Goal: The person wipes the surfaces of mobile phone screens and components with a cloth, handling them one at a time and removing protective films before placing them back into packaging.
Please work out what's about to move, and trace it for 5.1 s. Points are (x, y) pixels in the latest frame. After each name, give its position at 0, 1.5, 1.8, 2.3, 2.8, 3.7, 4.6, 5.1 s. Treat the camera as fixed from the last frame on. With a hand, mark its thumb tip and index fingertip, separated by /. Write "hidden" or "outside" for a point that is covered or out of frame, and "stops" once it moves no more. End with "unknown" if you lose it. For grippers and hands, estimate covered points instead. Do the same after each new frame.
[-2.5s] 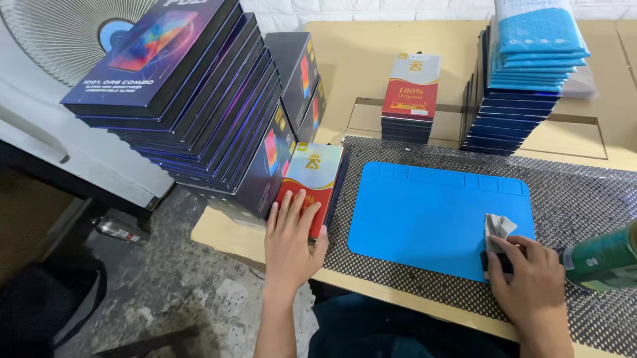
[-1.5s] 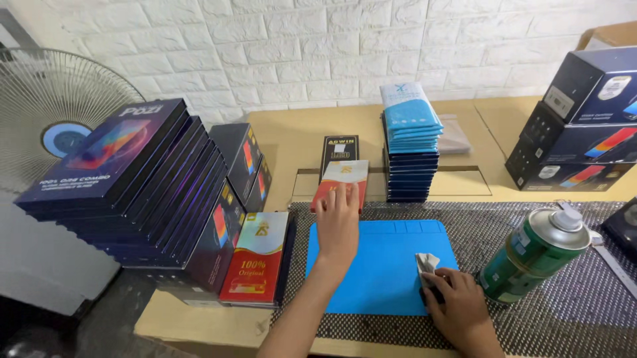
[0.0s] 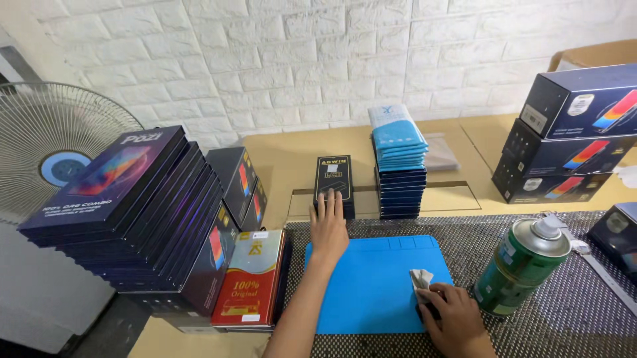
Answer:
black AGWIN LCD box with white sticker: (333, 180) (369, 305) (368, 306) (351, 309) (347, 312) (354, 311) (351, 309) (353, 300)
black foam insert: hidden hidden hidden (368, 313) (364, 312) (412, 277) (417, 268) (417, 268)
phone LCD screen: hidden hidden hidden hidden hidden (370, 316) (370, 311) (372, 285)
clear AGWIN protective film: hidden hidden hidden hidden hidden (370, 314) (370, 310) (372, 285)
black squeegee with white edge: (432, 308) (413, 295) (420, 302) stops
left hand: (345, 221)/(339, 192) outside/(387, 338) outside/(385, 337) (280, 348)/(303, 332) outside/(342, 316) outside/(340, 312) outside/(351, 337) outside/(355, 315)
right hand: (421, 307)/(420, 291) (428, 300)/(425, 292) (402, 331)/(397, 319) (393, 334)/(393, 316) (386, 334)/(393, 312) (414, 256)/(414, 229) (364, 273)/(380, 271) (384, 250)/(380, 243)

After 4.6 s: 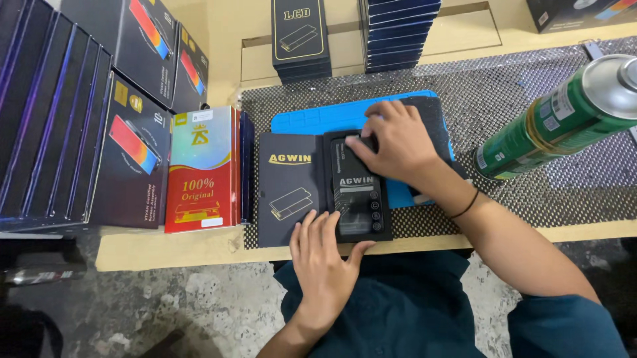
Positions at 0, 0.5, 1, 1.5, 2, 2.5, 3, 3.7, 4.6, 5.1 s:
black AGWIN LCD box with white sticker: (333, 189) (335, 180) (337, 175) (356, 170) (359, 167) (289, 176) (277, 176) stops
phone LCD screen: (356, 187) (358, 157) (394, 140) (413, 127) (409, 129) (406, 133) (390, 146) (363, 174) (357, 170) (356, 173)
clear AGWIN protective film: (356, 185) (358, 157) (393, 138) (413, 126) (409, 127) (406, 132) (390, 145) (363, 174) (356, 196) (415, 220)
left hand: (372, 239)/(336, 216) (397, 236)/(339, 194) (327, 236)/(269, 227) (373, 222)/(362, 217) (420, 220)/(360, 185) (323, 222)/(292, 188) (352, 212)/(322, 177) (385, 222)/(365, 198) (371, 222)/(349, 201) (370, 226)/(337, 188)
right hand: (348, 143)/(367, 137) (373, 110)/(367, 100) (405, 84)/(401, 80) (429, 78)/(427, 62) (431, 79)/(428, 64) (427, 82)/(422, 70) (397, 92)/(389, 79) (381, 119)/(371, 112) (371, 224)/(383, 223) (475, 214)/(471, 216)

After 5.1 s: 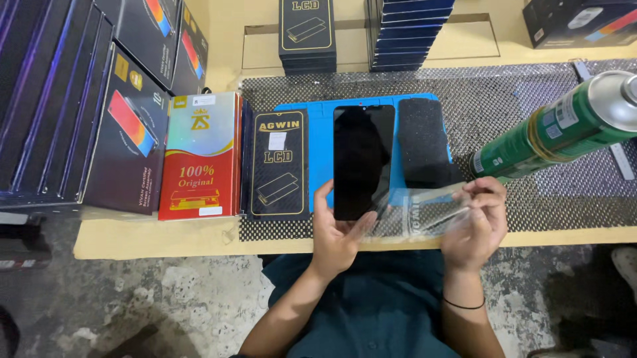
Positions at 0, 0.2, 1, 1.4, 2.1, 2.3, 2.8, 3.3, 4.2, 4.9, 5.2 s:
phone LCD screen: (362, 163) (362, 164) (367, 170) (364, 168) (366, 159) (355, 158) (343, 153) (360, 156) (359, 155) (363, 158) (359, 161)
clear AGWIN protective film: (416, 214) (418, 216) (412, 220) (410, 223) (356, 233) (324, 240) (319, 245) (369, 182) (359, 154) stops
left hand: (373, 217)/(340, 178) (372, 221)/(337, 180) (371, 224)/(338, 184) (368, 225)/(335, 183) (362, 215)/(337, 179) (348, 207)/(328, 174) (344, 212)/(322, 171) (355, 211)/(335, 176) (348, 207)/(332, 171) (372, 193)/(343, 159) (368, 183)/(325, 154)
right hand: (476, 210)/(471, 212) (476, 210)/(471, 210) (467, 215)/(464, 212) (464, 216)/(458, 211) (365, 288)/(384, 262) (307, 305)/(311, 292) (301, 312)/(303, 304) (392, 165)/(394, 172) (372, 196)/(369, 193) (415, 153)/(418, 136) (413, 156)/(413, 141)

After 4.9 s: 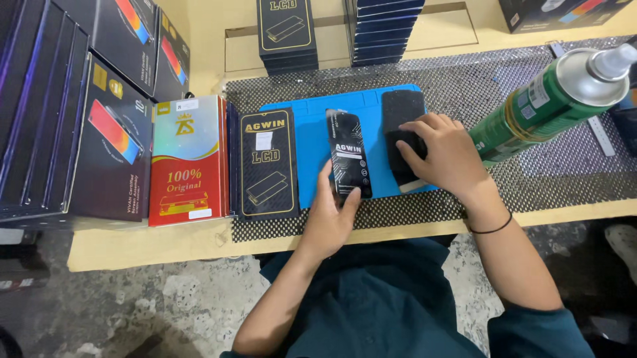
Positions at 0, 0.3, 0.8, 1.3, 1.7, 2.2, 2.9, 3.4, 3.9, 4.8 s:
black foam insert: (404, 129) (404, 129) (404, 129) (392, 118) (396, 103) stops
black squeegee with white edge: (413, 183) (413, 183) (415, 175) (403, 170) (400, 170) (375, 182) (334, 185) (337, 134) (344, 96) (377, 102)
left hand: (358, 189)/(328, 157) (352, 179)/(310, 153) (341, 132)/(333, 110) (335, 122)/(332, 112) (336, 120)/(334, 110) (334, 116)/(333, 108) (329, 112)/(334, 92) (335, 87)/(327, 77) (359, 130)/(347, 115) (372, 205)/(360, 195)
right hand: (399, 146)/(401, 129) (397, 149)/(396, 134) (431, 181)/(432, 176) (402, 182)/(421, 146) (401, 186)/(419, 141) (389, 188)/(377, 184) (354, 191)/(343, 189) (366, 145)/(329, 139) (356, 107)/(341, 80) (399, 156)/(415, 165)

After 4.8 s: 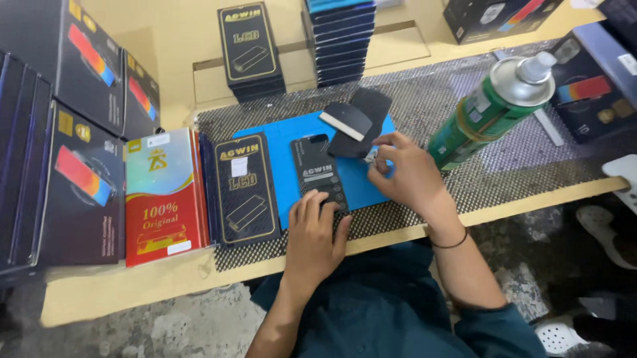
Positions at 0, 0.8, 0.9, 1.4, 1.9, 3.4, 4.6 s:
small grey-white cloth: (375, 156) (544, 65) (533, 66) (520, 75) (329, 198) (324, 164) (307, 178)
left hand: (350, 218)/(337, 210) (348, 219)/(337, 210) (347, 218)/(337, 211) (348, 218)/(336, 214) (351, 234)/(340, 233) (330, 232)/(323, 242) (331, 232)/(325, 242)
right hand: (370, 168)/(386, 175) (533, 56)/(546, 38) (528, 51)/(539, 43) (518, 55)/(532, 44) (335, 185)/(322, 180) (324, 167)/(326, 163) (300, 176)/(305, 175)

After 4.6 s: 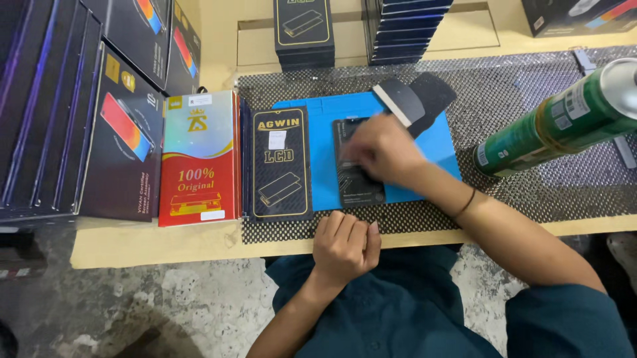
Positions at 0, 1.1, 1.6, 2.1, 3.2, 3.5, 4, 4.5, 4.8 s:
phone LCD screen: (358, 163) (358, 163) (358, 163) (360, 162) (358, 172) (362, 166) (386, 174) (367, 170) (370, 170)
small grey-white cloth: (350, 162) (367, 124) (405, 166) hidden (441, 126) stops
left hand: (375, 225)/(363, 233) (377, 229)/(363, 240) (378, 221)/(367, 229) (389, 210)/(351, 185) (348, 214)/(362, 164) (334, 207)/(340, 193) (377, 205)/(371, 190) (372, 207)/(356, 189) (371, 208)/(360, 191)
right hand: (343, 159)/(347, 158) (370, 129)/(378, 120) (394, 165)/(399, 160) (365, 123)/(374, 120) (390, 122)/(391, 89) (394, 121)/(401, 82) (401, 178)/(411, 146) (386, 201)/(382, 206) (388, 202)/(389, 196)

